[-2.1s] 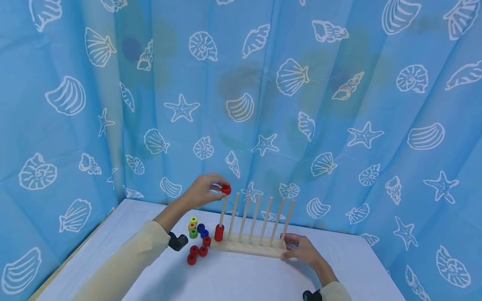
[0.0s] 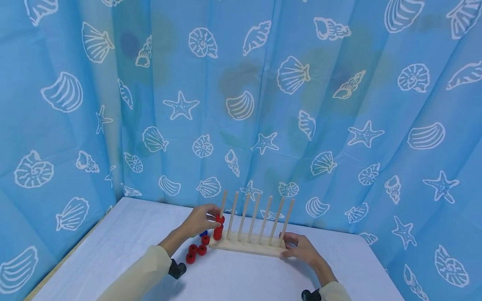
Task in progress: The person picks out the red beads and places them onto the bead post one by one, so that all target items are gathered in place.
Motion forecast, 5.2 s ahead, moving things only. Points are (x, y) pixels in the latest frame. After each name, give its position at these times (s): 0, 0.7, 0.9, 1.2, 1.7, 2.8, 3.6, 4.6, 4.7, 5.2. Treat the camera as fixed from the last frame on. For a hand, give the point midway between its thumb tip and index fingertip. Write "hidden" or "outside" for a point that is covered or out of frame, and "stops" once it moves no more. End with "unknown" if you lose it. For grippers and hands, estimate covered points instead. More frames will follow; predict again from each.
red wooden bead: (193, 248) (193, 248) (193, 248) (193, 248) (193, 248) (193, 248) (193, 245) (197, 228) (199, 221) (213, 195)
left hand: (227, 216) (225, 220) (225, 220) (223, 216) (204, 229) (200, 244) (202, 242) (205, 226) (207, 220) (219, 195)

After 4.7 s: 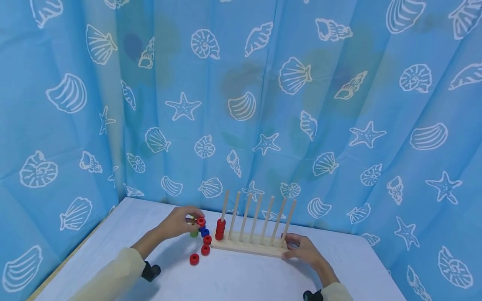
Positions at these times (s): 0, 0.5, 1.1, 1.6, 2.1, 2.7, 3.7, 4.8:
red wooden bead: (201, 222) (215, 195) (225, 188) (227, 189) (228, 191) (227, 193) (226, 202) (224, 213)
left hand: (208, 220) (221, 195) (231, 187) (233, 188) (234, 189) (233, 191) (232, 201) (229, 211)

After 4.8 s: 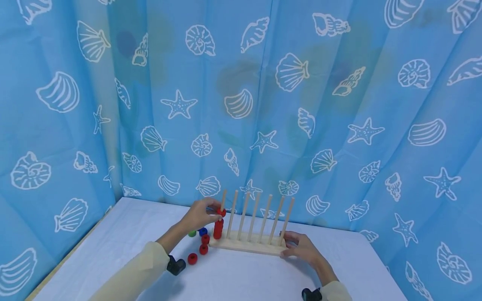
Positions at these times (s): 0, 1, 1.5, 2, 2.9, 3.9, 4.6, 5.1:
left hand: (227, 210) (226, 214) (226, 215) (224, 216) (212, 234) (212, 237) (212, 239) (212, 234)

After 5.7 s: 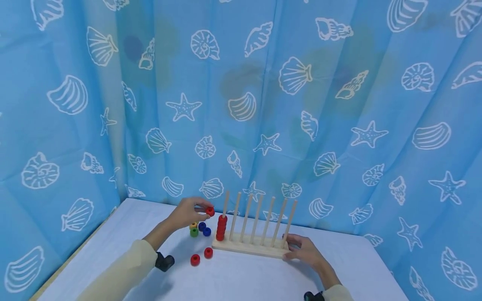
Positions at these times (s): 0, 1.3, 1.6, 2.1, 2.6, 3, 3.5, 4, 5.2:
red wooden bead: (210, 211) (226, 189) (227, 188) (228, 187) (229, 186) (229, 187) (228, 192) (226, 203) (224, 214)
left hand: (217, 210) (231, 187) (232, 187) (233, 186) (234, 186) (234, 186) (233, 190) (231, 201) (229, 210)

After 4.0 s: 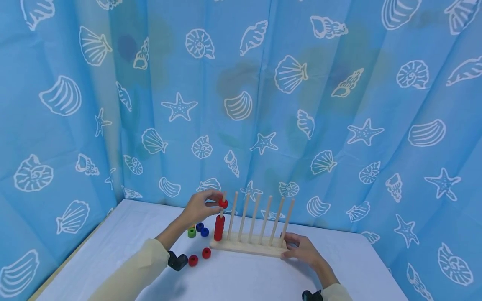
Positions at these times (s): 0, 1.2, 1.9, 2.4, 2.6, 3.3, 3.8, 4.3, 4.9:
red wooden bead: (223, 203) (221, 214) stops
left hand: (228, 200) (227, 210) (226, 211) (225, 210) (222, 212) (205, 235) (202, 249) (202, 254) (202, 256)

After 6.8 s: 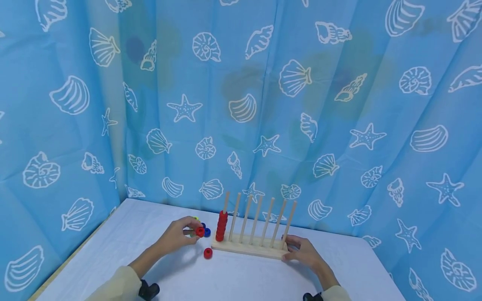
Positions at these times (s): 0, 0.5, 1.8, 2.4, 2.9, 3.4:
red wooden bead: (200, 232) (214, 212) (228, 189) (228, 194) (227, 197) (225, 206)
left hand: (207, 229) (219, 211) (233, 189) (233, 192) (233, 196) (231, 204)

